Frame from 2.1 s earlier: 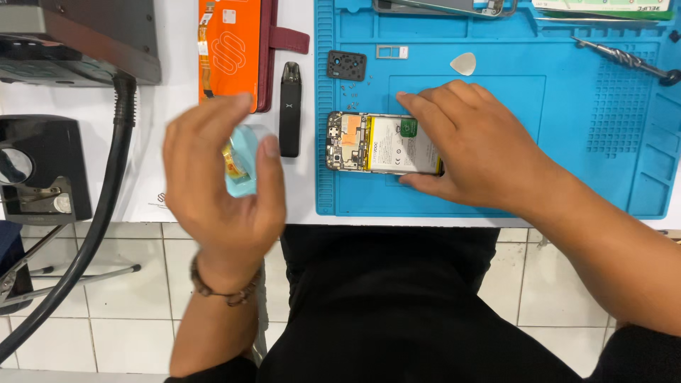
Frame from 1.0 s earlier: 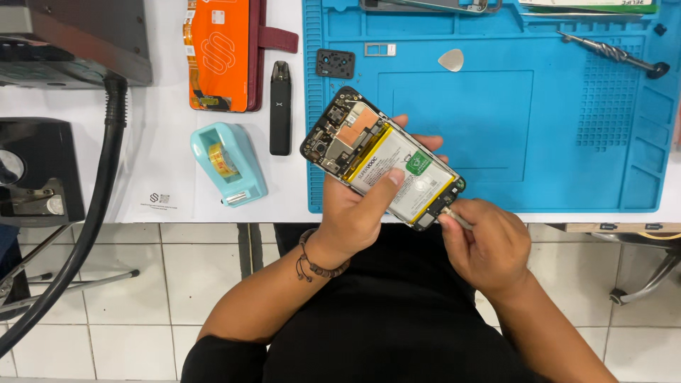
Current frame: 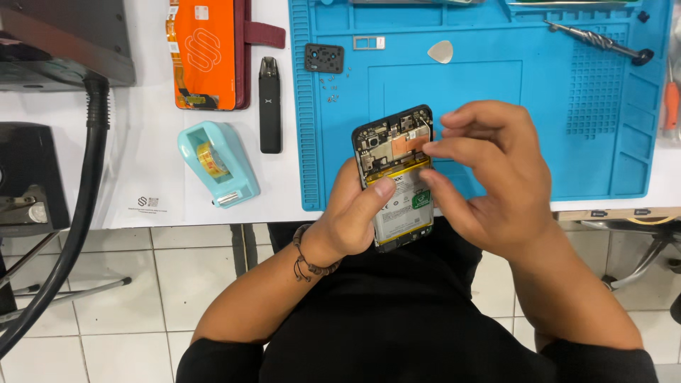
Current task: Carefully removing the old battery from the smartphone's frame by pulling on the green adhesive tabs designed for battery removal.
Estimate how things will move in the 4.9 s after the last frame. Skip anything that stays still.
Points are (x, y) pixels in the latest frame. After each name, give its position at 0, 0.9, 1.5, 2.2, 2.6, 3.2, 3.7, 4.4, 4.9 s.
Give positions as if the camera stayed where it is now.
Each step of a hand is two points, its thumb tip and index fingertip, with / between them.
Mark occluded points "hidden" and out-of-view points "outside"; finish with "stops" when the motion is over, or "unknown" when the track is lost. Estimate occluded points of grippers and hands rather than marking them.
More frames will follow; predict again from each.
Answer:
opened smartphone frame: (396, 178) (393, 168) (404, 141) (418, 178) (396, 165) (384, 153) (376, 153) (377, 162) (367, 159)
silver battery with yellow edges and pull-tab film: (400, 203) (392, 193) (423, 138) (416, 183) (397, 161) (385, 152) (382, 155) (384, 163) (375, 157)
left hand: (391, 179)/(425, 145) (336, 163)/(419, 143) (244, 192)/(355, 116) (404, 201)/(420, 137) (399, 220)/(393, 160) (397, 212)/(375, 162) (398, 215)/(340, 94) (401, 224)/(375, 134) (390, 209)/(363, 128)
right hand: (425, 165)/(433, 144) (390, 152)/(426, 100) (466, 124)/(499, 46) (409, 142)/(386, 91) (422, 159)/(477, 97) (396, 190)/(414, 138) (392, 199)/(389, 176) (393, 207)/(404, 207) (390, 195)/(398, 194)

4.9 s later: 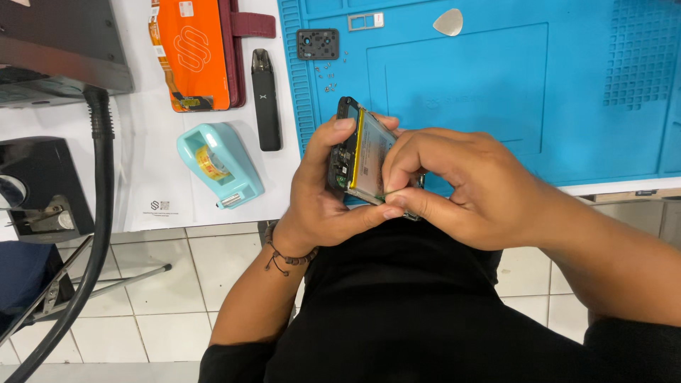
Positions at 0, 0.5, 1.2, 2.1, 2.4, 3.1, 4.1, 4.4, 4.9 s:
opened smartphone frame: (364, 160) (364, 158) (364, 159) (367, 160) (368, 154) (366, 144) (386, 252) stops
silver battery with yellow edges and pull-tab film: (372, 156) (374, 155) (375, 156) (420, 104) (423, 120) (427, 186) (420, 282) stops
left hand: (393, 210)/(354, 128) (395, 208)/(357, 123) (396, 210)/(357, 122) (372, 193)/(307, 81) (356, 213)/(337, 99) (391, 210)/(354, 132) (409, 301)/(392, 223) (404, 298)/(397, 227) (402, 294)/(393, 231)
right hand: (390, 197)/(400, 195) (397, 194)/(407, 195) (400, 193)/(409, 193) (418, 143)/(437, 57) (428, 126)/(435, 112) (459, 199)/(460, 150) (398, 300)/(417, 301) (394, 287)/(410, 297) (399, 280)/(414, 290)

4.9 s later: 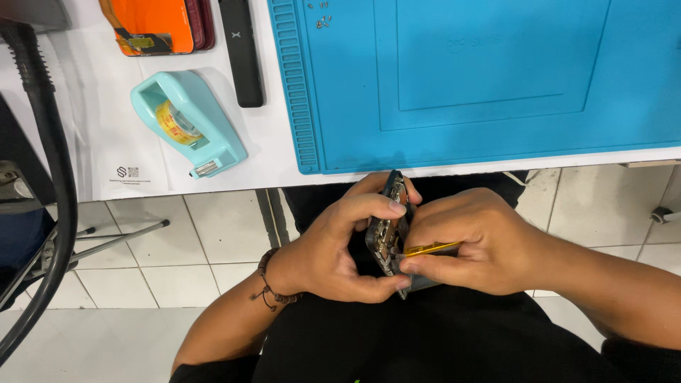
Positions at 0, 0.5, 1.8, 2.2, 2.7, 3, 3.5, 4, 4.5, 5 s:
opened smartphone frame: (388, 231) (385, 230) (384, 230) (388, 233) (379, 121) (372, 98) (358, 99) (361, 115) (373, 121) (373, 120)
silver battery with yellow edges and pull-tab film: (430, 261) (436, 258) (454, 243) (454, 238) (475, 152) (475, 133) (470, 148) (490, 162) (511, 153) (525, 147)
black adhesive strip: hidden hidden hidden hidden hidden hidden hidden (398, 143) (410, 145) (413, 143)
left hand: (405, 276)/(398, 210) (402, 274)/(391, 209) (402, 268)/(389, 205) (409, 274)/(393, 202) (385, 176)/(395, 76) (383, 150)/(386, 25) (376, 147)/(364, 16) (365, 151)/(376, 5) (377, 151)/(388, 7) (378, 157)/outside
right hand: (402, 263)/(419, 272) (406, 261)/(419, 263) (422, 247)/(431, 245) (420, 249)/(422, 246) (430, 156)/(431, 132) (426, 130)/(431, 119) (430, 130)/(432, 123) (458, 139)/(456, 131) (471, 137)/(477, 124) (473, 131)/(488, 120)

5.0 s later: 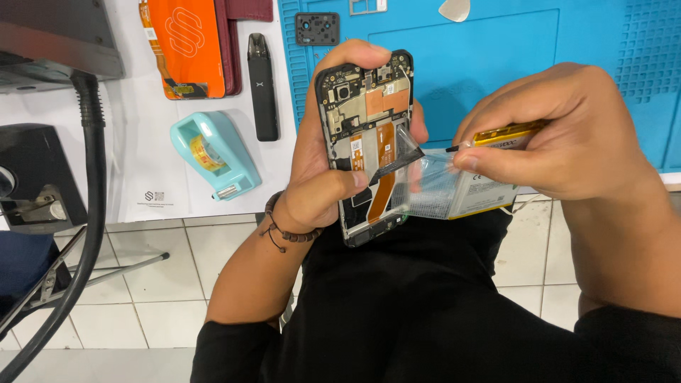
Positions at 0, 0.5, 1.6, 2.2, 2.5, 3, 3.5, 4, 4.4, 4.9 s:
opened smartphone frame: (367, 147) (358, 154) (355, 163) (315, 162) (278, 153) (370, 130) (369, 141) (356, 158) (346, 135) (377, 143)
silver battery with yellow edges and pull-tab film: (492, 172) (493, 180) (488, 199) (500, 214) (568, 223) (608, 95) (517, 117) (522, 118) stops
black adhesive strip: (398, 164) (389, 170) (390, 177) (360, 168) (374, 151) (387, 135) (395, 150) (390, 187) hidden hidden
left hand: (371, 173)/(380, 63) (363, 185)/(365, 79) (362, 198)/(354, 89) (327, 182)/(286, 75) (294, 171)/(247, 74) (367, 137)/(379, 33) (349, 116)/(373, 41) (328, 139)/(357, 57) (308, 103)/(337, 22) (399, 109)/(384, 60)
right hand: (450, 160)/(461, 151) (456, 164)/(468, 156) (468, 175)/(475, 169) (496, 192)/(493, 190) (600, 194)/(572, 194) (571, 101)/(606, 96) (573, 182)/(525, 168) (398, 183)/(401, 185) (548, 198)/(537, 191) (671, 78)/outside

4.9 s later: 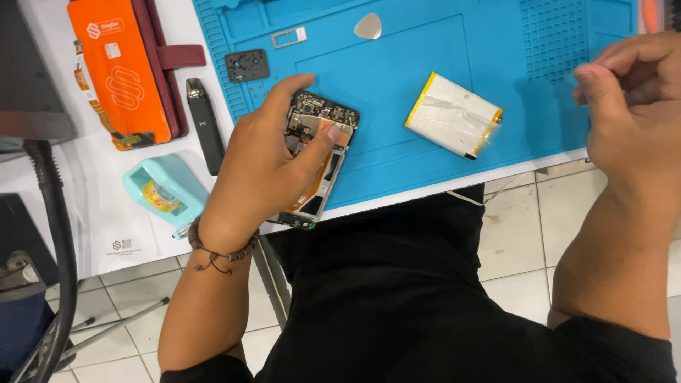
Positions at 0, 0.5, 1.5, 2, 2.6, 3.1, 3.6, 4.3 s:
opened smartphone frame: (314, 162) (329, 144) (338, 142) stops
black adhesive strip: hidden hidden hidden (660, 59) (643, 49) hidden hidden hidden
left hand: (330, 126)/(313, 84) (353, 148)/(310, 74) (429, 119)/(457, 69) (429, 120)/(474, 73) (426, 119)/(465, 95) (428, 115)/(464, 93) (427, 116)/(488, 85) (445, 91)/(470, 77)
right hand: (584, 58)/(606, 63) (617, 51)/(617, 35) (673, 85)/(656, 42) (664, 54)/(656, 38) (667, 47)/(656, 42) (646, 191)/(635, 204) (494, 152)/(490, 110) (478, 120)/(466, 92)

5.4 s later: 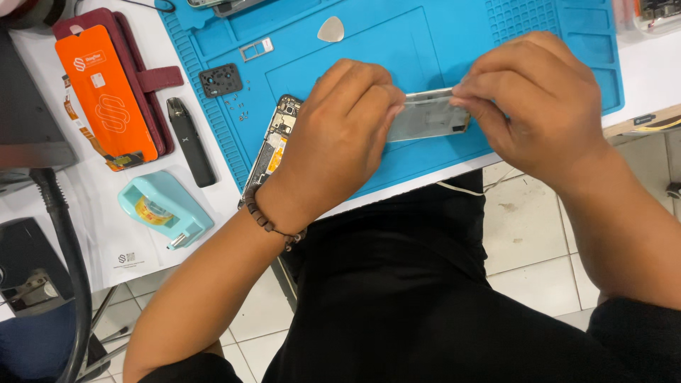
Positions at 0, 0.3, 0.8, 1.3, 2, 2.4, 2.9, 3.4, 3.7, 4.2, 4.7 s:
silver battery with yellow edges and pull-tab film: (426, 115) (432, 91) (427, 109) (430, 106) (432, 103) (425, 104) (430, 92) stops
light blue tape dispenser: (165, 209) (165, 209) (165, 209) (165, 209) (165, 209) (165, 209) (165, 209) (165, 209) (165, 209) (165, 209) (151, 220)
left hand: (396, 97)/(394, 105) (381, 89)/(395, 99) (396, 123)/(398, 126) (393, 114)/(393, 124) (381, 110)/(410, 113) (400, 110)/(403, 105) (414, 121)/(407, 129) (397, 144)/(404, 127) (207, 222)/(206, 196) (175, 259)/(105, 242) (187, 241)/(142, 243)
right hand: (451, 87)/(464, 92) (459, 80)/(464, 90) (453, 111)/(461, 117) (451, 105)/(459, 110) (453, 93)/(456, 92) (455, 96)/(448, 98) (465, 102)/(460, 108) (450, 120)/(451, 113) (491, 84)/(484, 74) (188, 219)/(201, 211) (183, 224)/(185, 220)

